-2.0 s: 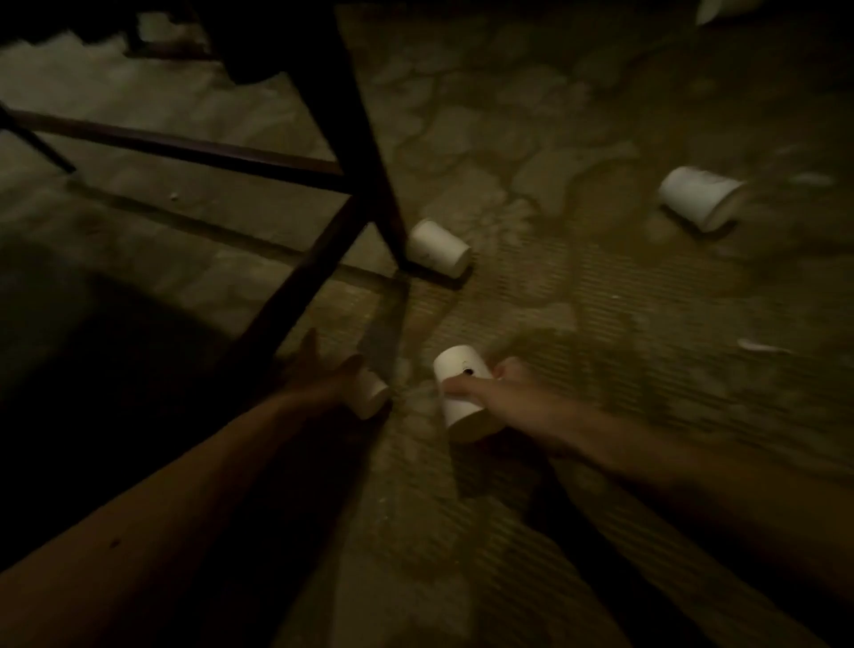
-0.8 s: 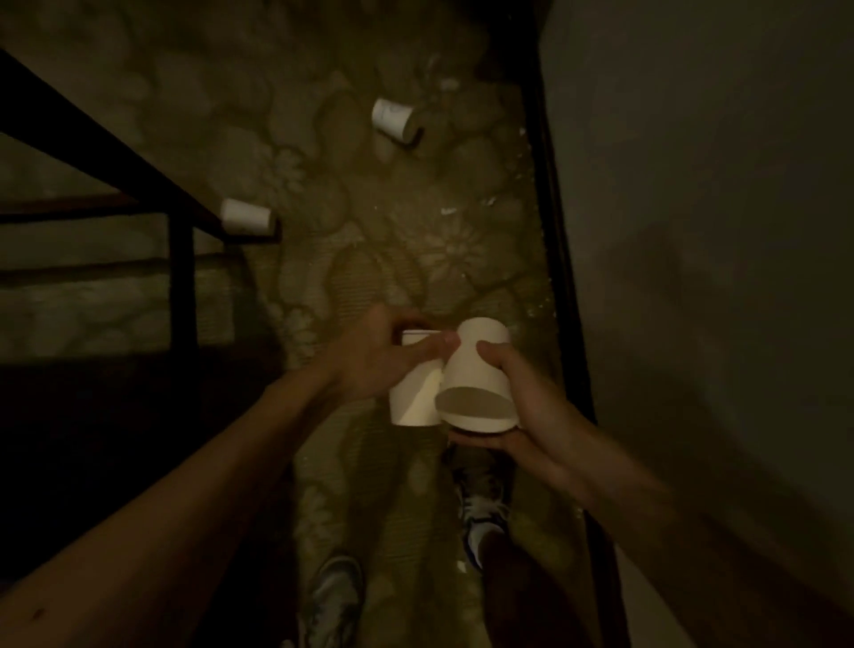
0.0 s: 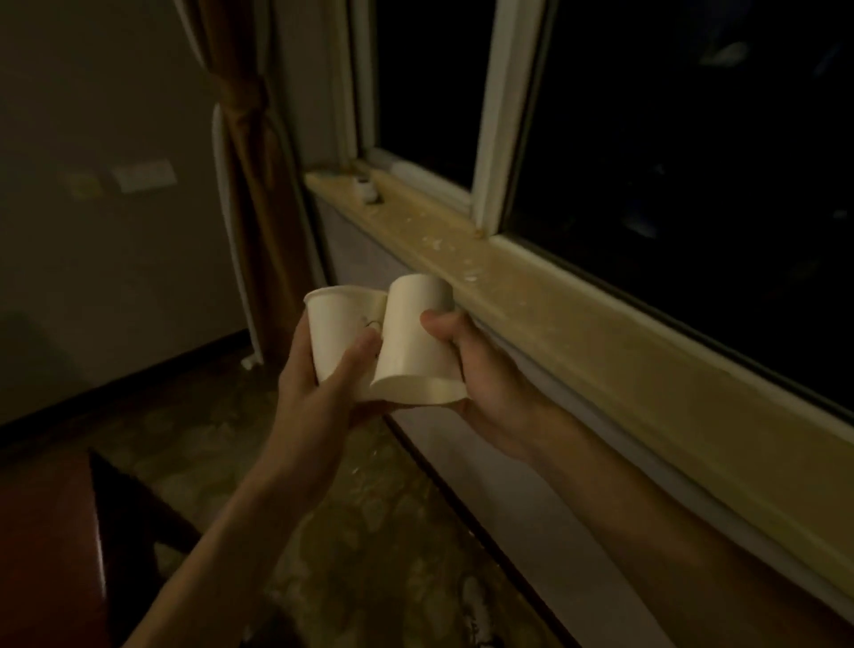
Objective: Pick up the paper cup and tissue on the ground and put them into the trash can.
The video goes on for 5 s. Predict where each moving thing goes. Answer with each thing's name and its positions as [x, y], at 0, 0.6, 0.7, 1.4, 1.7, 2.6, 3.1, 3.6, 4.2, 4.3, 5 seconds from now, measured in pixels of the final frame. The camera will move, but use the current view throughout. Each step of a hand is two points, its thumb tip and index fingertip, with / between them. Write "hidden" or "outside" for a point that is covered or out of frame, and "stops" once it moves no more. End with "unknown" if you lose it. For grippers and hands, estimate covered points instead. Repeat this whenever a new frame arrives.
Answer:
white paper cup with cartoon print: [343, 331] outside outside hidden outside outside outside stops
white paper cup: [418, 341] outside outside hidden outside outside outside outside outside stops
left hand: [373, 332]/[351, 297] outside outside unknown
right hand: [420, 324]/[399, 327] outside outside unknown

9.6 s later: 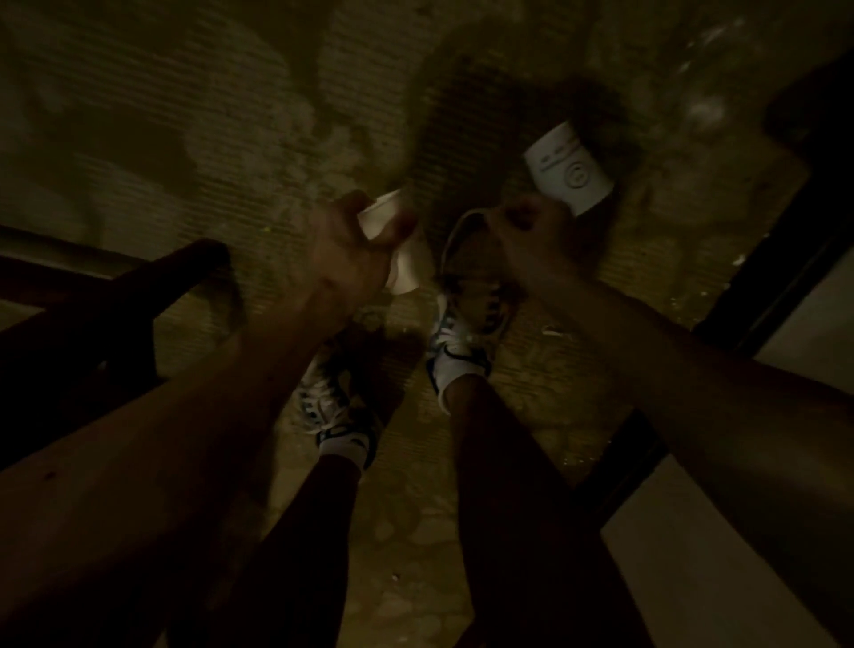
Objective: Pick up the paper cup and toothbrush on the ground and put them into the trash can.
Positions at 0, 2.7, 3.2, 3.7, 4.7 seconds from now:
right hand: [486, 212]/[492, 214] outside unknown

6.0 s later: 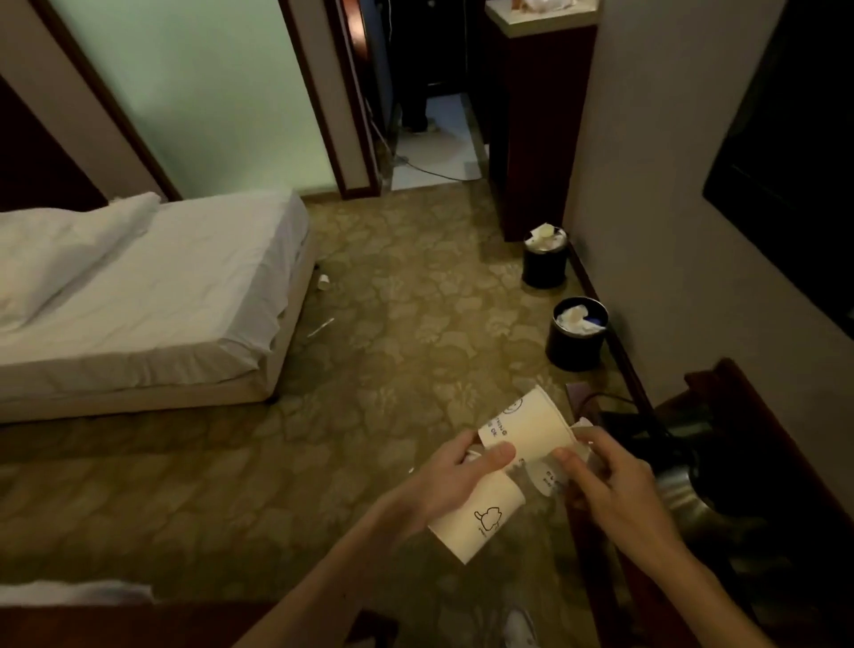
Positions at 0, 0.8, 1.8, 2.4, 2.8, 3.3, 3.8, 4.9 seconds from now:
paper cup with animal drawing: [476, 516] [487, 261] [537, 293] [546, 300] [549, 305] [554, 303] [576, 291] [541, 233]
paper cup with smiley face: [526, 426] [505, 241] [546, 284] [554, 291] [561, 297] [576, 315] stops
paper cup with smiley face: [555, 465] [519, 261] [573, 288] [593, 301] [591, 294] stops
left hand: [513, 451]/[507, 442] [500, 240]/[497, 254] [540, 285]/[541, 295] [550, 291]/[549, 302] [559, 297]/[556, 305] [551, 298]/[555, 305] [568, 285]/[572, 294] [501, 220]/[492, 218]
right hand: [563, 458]/[557, 443] [521, 264]/[519, 253] [574, 290]/[575, 292] [588, 307]/[590, 310] [565, 298]/[568, 301] [577, 318]/[577, 323] [575, 298]/[584, 299] [507, 242]/[509, 242]

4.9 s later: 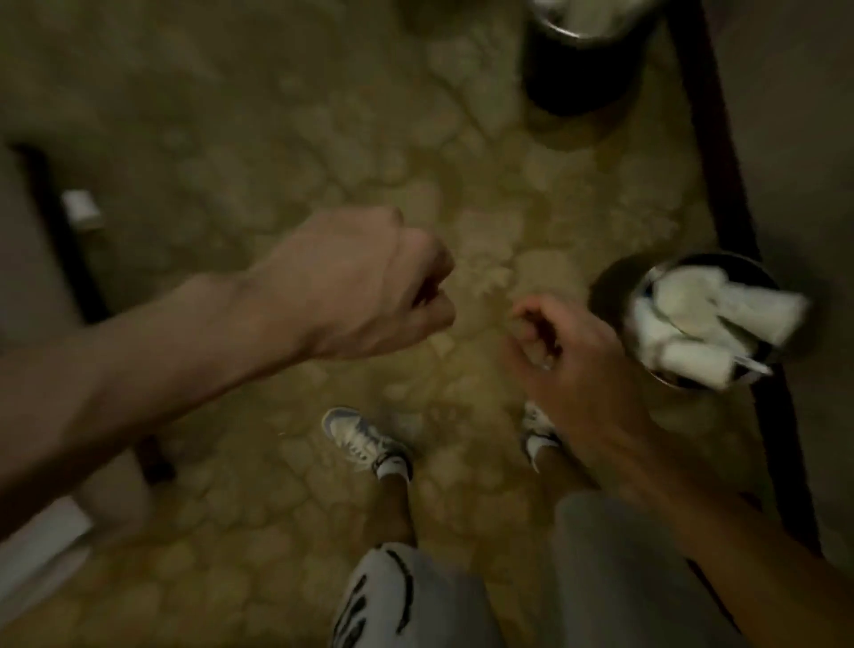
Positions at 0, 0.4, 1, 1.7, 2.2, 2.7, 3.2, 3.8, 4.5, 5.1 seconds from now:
paper cup with smiley face: [81, 208] [81, 208] [81, 208] [81, 208] [81, 208] [81, 208] [46, 199] outside hidden hidden
white toothbrush: hidden [147, 329] [147, 329] [148, 322] [130, 273] [119, 239] [56, 204] outside hidden hidden
left hand: [460, 292]/[409, 292] outside [5, 369]/[16, 370] [150, 325]/[152, 322] [135, 289]/[140, 279] [101, 219]/[76, 204] [40, 202]/[49, 197] outside unknown
right hand: [506, 334]/[517, 327] [32, 454]/[70, 436] [23, 364]/[34, 350] [149, 302]/[157, 299] [131, 280]/[142, 289] [116, 228]/[121, 238] [55, 193]/[56, 202] outside unknown

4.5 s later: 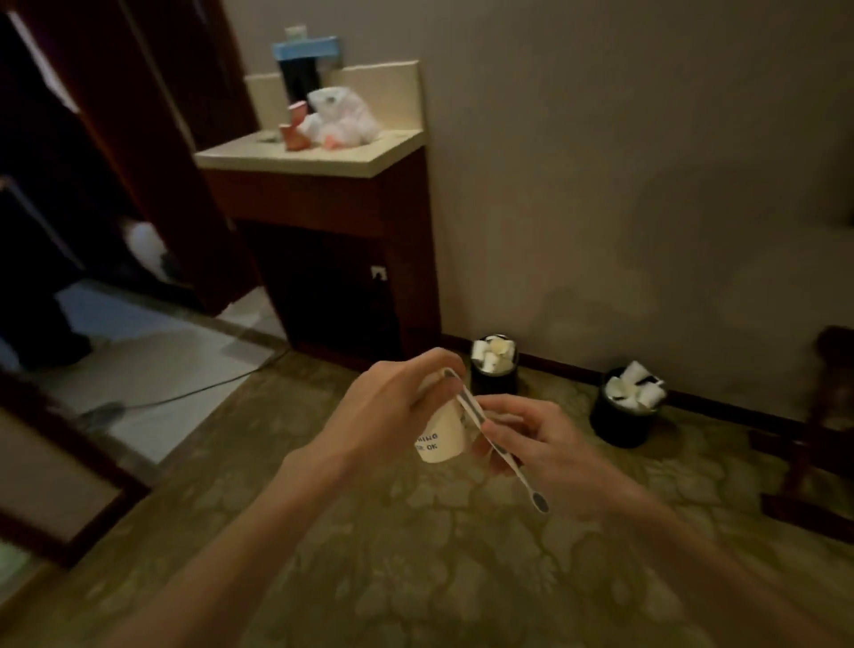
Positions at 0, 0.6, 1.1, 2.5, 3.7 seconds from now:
paper cup with smiley face: [439, 430] [686, 325] [652, 288] [620, 367] [636, 379]
white toothbrush: [496, 440] [757, 305] [691, 269] hidden hidden
left hand: [454, 382]/[461, 374] [696, 292]/[698, 296] [660, 270]/[665, 270] [618, 351]/[627, 354] [633, 369]/[631, 365]
right hand: [478, 423]/[455, 408] [737, 344]/[730, 330] [695, 309]/[693, 300] [662, 368]/[660, 370] [643, 376]/[647, 382]

